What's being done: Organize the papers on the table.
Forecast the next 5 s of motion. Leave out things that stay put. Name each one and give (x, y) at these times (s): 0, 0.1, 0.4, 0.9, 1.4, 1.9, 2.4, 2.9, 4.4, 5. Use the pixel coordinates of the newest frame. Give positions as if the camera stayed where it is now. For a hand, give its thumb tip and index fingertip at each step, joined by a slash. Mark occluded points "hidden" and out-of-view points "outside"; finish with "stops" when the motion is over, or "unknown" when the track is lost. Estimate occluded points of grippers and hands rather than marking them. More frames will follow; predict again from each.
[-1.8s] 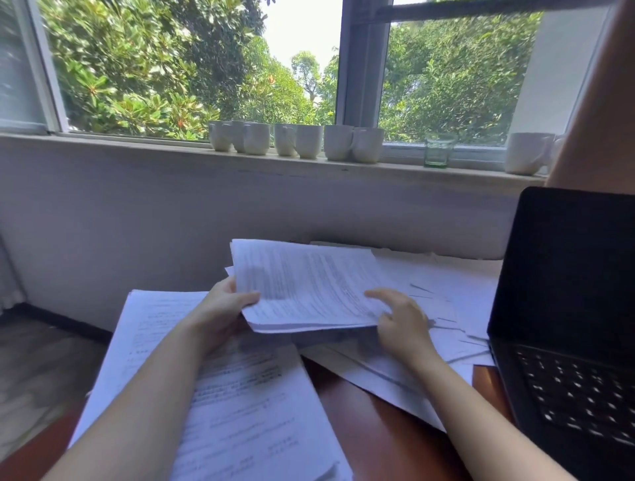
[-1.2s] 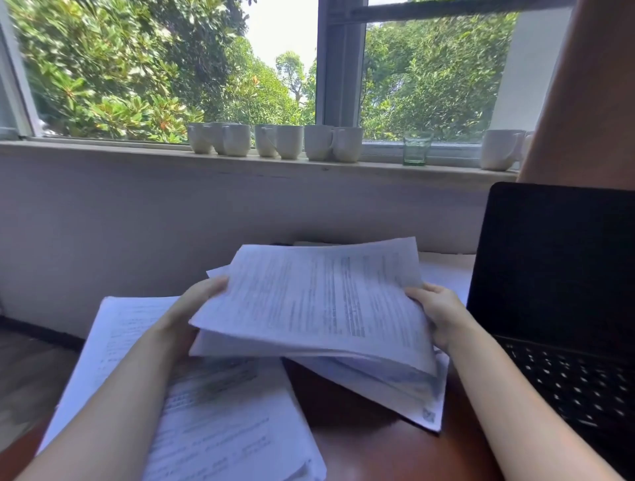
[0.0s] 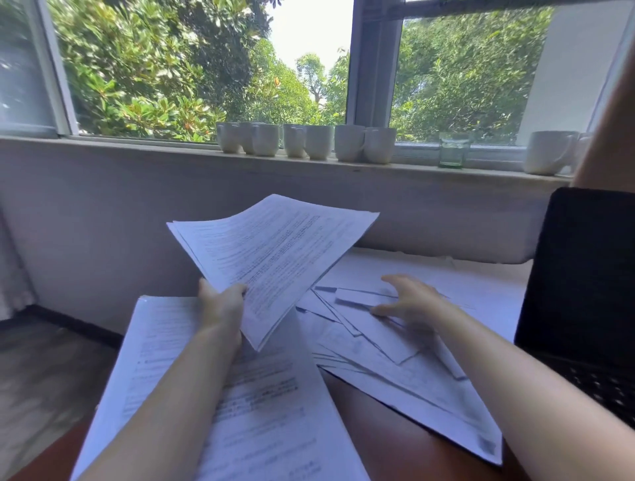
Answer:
stack of printed papers: (270, 258) (271, 257) (265, 256) (282, 291) (283, 321) (288, 348) (289, 353) (295, 354) (264, 353) (261, 360)
sheets printed with tables: (417, 322) (413, 320) (398, 291) (379, 215) (301, 272) (326, 324) (323, 314) (322, 306) (356, 340) (342, 339)
left hand: (243, 288)/(229, 272) (241, 285)/(228, 272) (236, 283)/(221, 273) (242, 292)/(237, 268) (260, 290)/(266, 277) (271, 282)/(273, 286) (265, 298)/(274, 281) (274, 289)/(288, 280) (249, 281)/(234, 298) (260, 289)/(244, 306)
right hand: (372, 308)/(383, 274) (367, 304)/(379, 281) (397, 281)/(392, 280) (422, 203)/(429, 224) (309, 282)/(308, 255) (281, 293)/(284, 291) (303, 321)/(313, 318) (285, 281)/(295, 285) (390, 300)/(379, 287) (370, 305)/(378, 310)

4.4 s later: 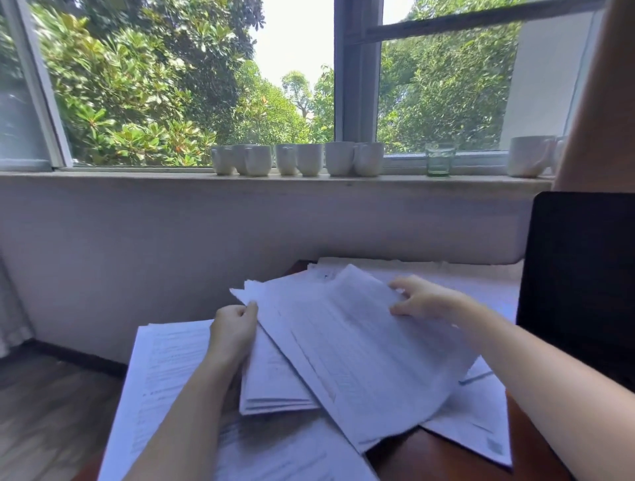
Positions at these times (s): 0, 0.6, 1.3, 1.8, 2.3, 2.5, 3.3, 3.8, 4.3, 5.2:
stack of printed papers: (273, 372) (270, 379) (264, 376) (278, 225) (307, 322) (313, 329) (301, 288) (319, 334) (316, 337) (299, 360)
sheets printed with tables: (362, 352) (348, 352) (337, 346) (318, 307) (332, 297) (332, 309) (303, 281) (321, 329) (318, 332) hidden
printed form sheets: hidden hidden hidden hidden hidden hidden (428, 324) (405, 296) (407, 304) (347, 329)
left hand: (253, 302)/(240, 320) (265, 309)/(250, 327) (267, 305)/(265, 292) (253, 291)/(248, 285) (264, 310)/(265, 314) (252, 323)/(256, 333) (245, 302)/(248, 298) (255, 322)/(265, 313) (257, 323)/(268, 316) (248, 280)/(267, 305)
right hand: (391, 310)/(380, 298) (373, 316)/(381, 321) (374, 316)/(381, 305) (371, 310)/(377, 304) (411, 283)/(414, 297) (401, 297)/(400, 308) (406, 319)/(402, 308) (403, 279)/(391, 246) (398, 268)/(384, 262) (307, 310)/(286, 295)

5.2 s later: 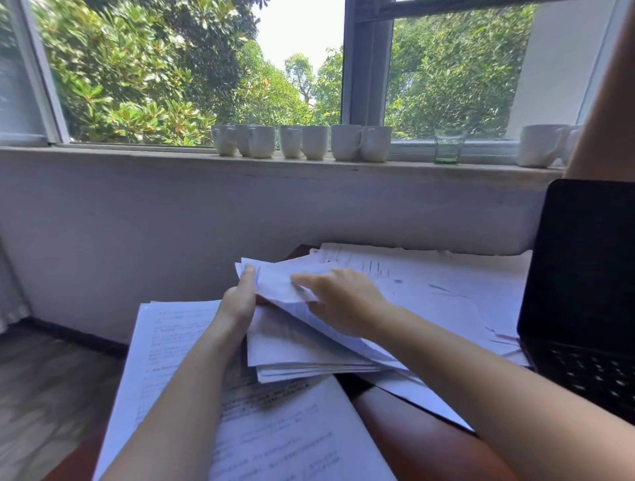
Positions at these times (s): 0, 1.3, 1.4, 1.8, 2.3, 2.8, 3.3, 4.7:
stack of printed papers: (303, 342) (290, 363) (295, 359) (316, 337) (322, 325) (328, 325) (334, 322) (318, 321)
printed form sheets: (352, 312) (381, 328) (386, 318) (351, 314) (332, 308) (332, 315) (337, 315) (321, 316)
left hand: (253, 260)/(270, 287) (280, 332)/(283, 313) (283, 323)/(281, 307) (283, 290)/(262, 286) (279, 310)/(278, 300) (275, 314)/(276, 299) (282, 310)/(297, 300) (273, 308)/(280, 298)
right hand: (312, 292)/(291, 277) (360, 270)/(373, 274) (372, 251)/(378, 260) (387, 255)/(385, 268) (369, 262)/(365, 269) (373, 287)/(373, 288) (377, 283)/(369, 283) (380, 289)/(385, 286)

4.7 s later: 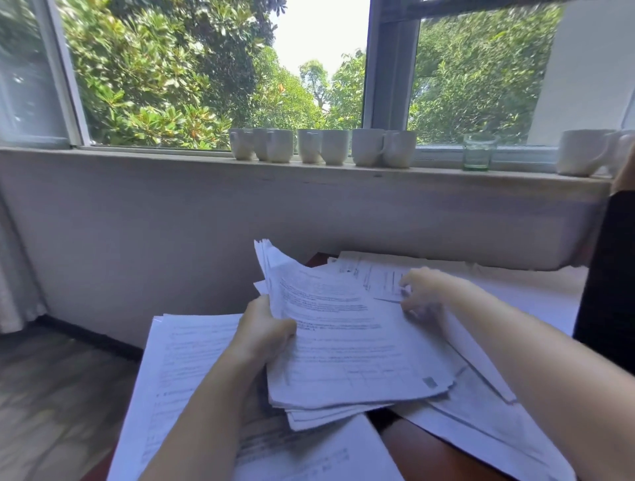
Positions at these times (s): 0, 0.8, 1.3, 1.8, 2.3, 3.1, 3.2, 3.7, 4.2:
stack of printed papers: (342, 342) (327, 318) (317, 347) (333, 346) (340, 336) (304, 309) (299, 303) (294, 288) (295, 287)
printed form sheets: (345, 337) (327, 308) (310, 341) hidden hidden hidden hidden hidden hidden
sheet with round stamp: (422, 312) (443, 291) (360, 338) (336, 336) (340, 327) (306, 301) (299, 294) (294, 281) (295, 280)
sheet of printed text: hidden hidden hidden hidden (470, 320) (457, 291) (451, 290) (458, 343) (456, 272)
left hand: (294, 326)/(300, 315) (275, 305)/(277, 289) (295, 330)/(286, 314) (274, 329)/(277, 310) (273, 310)/(285, 298) (252, 296)/(245, 285) (245, 293)/(236, 281) (236, 296)/(225, 285) (239, 296)/(233, 285)
right hand: (405, 305)/(411, 301) (432, 242)/(425, 247) (333, 285)/(332, 297) (341, 300)/(339, 304) (474, 316)/(464, 312) (445, 264)/(462, 289) (438, 254)/(445, 274) (415, 344)/(432, 345) (473, 264)/(470, 274)

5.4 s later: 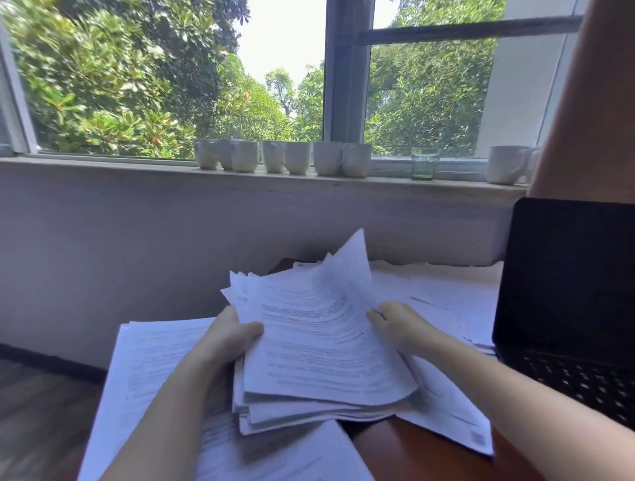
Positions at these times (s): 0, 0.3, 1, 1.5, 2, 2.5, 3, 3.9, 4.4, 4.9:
stack of printed papers: (316, 352) (313, 345) (316, 347) (299, 351) (290, 341) (299, 336) (293, 349) (263, 294) (251, 282) (249, 282)
white paper sheet: (357, 278) (404, 253) (321, 314) (299, 337) (290, 329) (297, 326) hidden hidden hidden hidden
white paper sheet: hidden hidden hidden hidden (408, 337) (357, 235) (291, 346) (263, 287) (251, 275) (249, 275)
white paper sheet: hidden hidden hidden hidden hidden hidden hidden (391, 316) (388, 301) (382, 289)
left hand: (263, 331)/(277, 322) (251, 331)/(269, 319) (273, 320)/(268, 330) (250, 325)/(258, 328) (230, 321)/(232, 308) (240, 322)/(248, 313) (239, 296)/(244, 312) (203, 308)/(205, 299) (199, 306)/(202, 298) (198, 308)/(198, 302)
right hand: (369, 306)/(382, 325) (433, 260)/(426, 278) (366, 309)/(360, 308) (340, 328)/(349, 304) (396, 350)/(396, 339) (392, 249)/(391, 260) (337, 331)/(327, 324) (364, 361)/(380, 343) (394, 296)/(405, 313) (401, 276)/(407, 296)

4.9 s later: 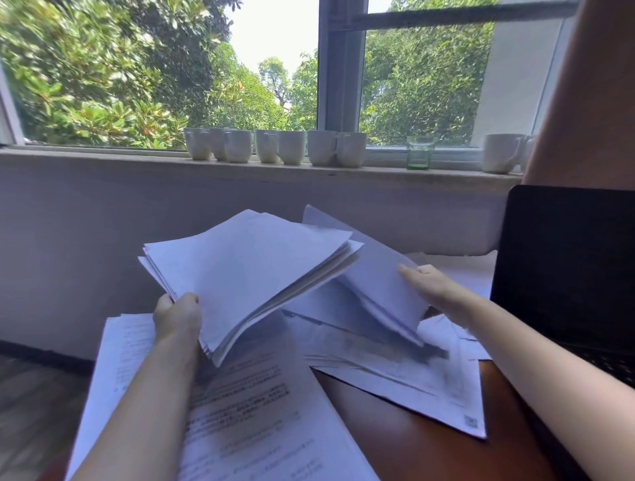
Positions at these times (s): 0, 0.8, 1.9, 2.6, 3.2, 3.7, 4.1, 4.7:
stack of printed papers: (243, 273) (280, 329) (254, 277) (259, 281) (288, 342) (287, 343) (273, 314) (280, 319)
white paper sheet: (243, 266) (275, 329) hidden hidden hidden hidden hidden hidden
white paper sheet: (377, 278) (324, 210) (251, 271) (257, 271) (285, 340) hidden hidden hidden
printed sheet with QR code: hidden (360, 294) (360, 294) (360, 262) (286, 290) (279, 313) (270, 295) (273, 299)
white paper sheet: hidden hidden hidden hidden hidden (380, 291) (371, 301) (358, 212)
left hand: (191, 299)/(192, 293) (232, 308)/(231, 307) (204, 297)/(202, 291) (205, 298)/(202, 293) (214, 273)/(250, 289) (230, 325)/(236, 322) (217, 306)/(225, 299) (220, 313)/(232, 309)
right hand: (396, 265)/(402, 284) (376, 219)/(368, 225) (340, 338)/(353, 320) (376, 252)/(377, 272) (346, 312)/(361, 328) (350, 323)/(327, 315) (395, 341)/(395, 326) (380, 220)/(399, 243)

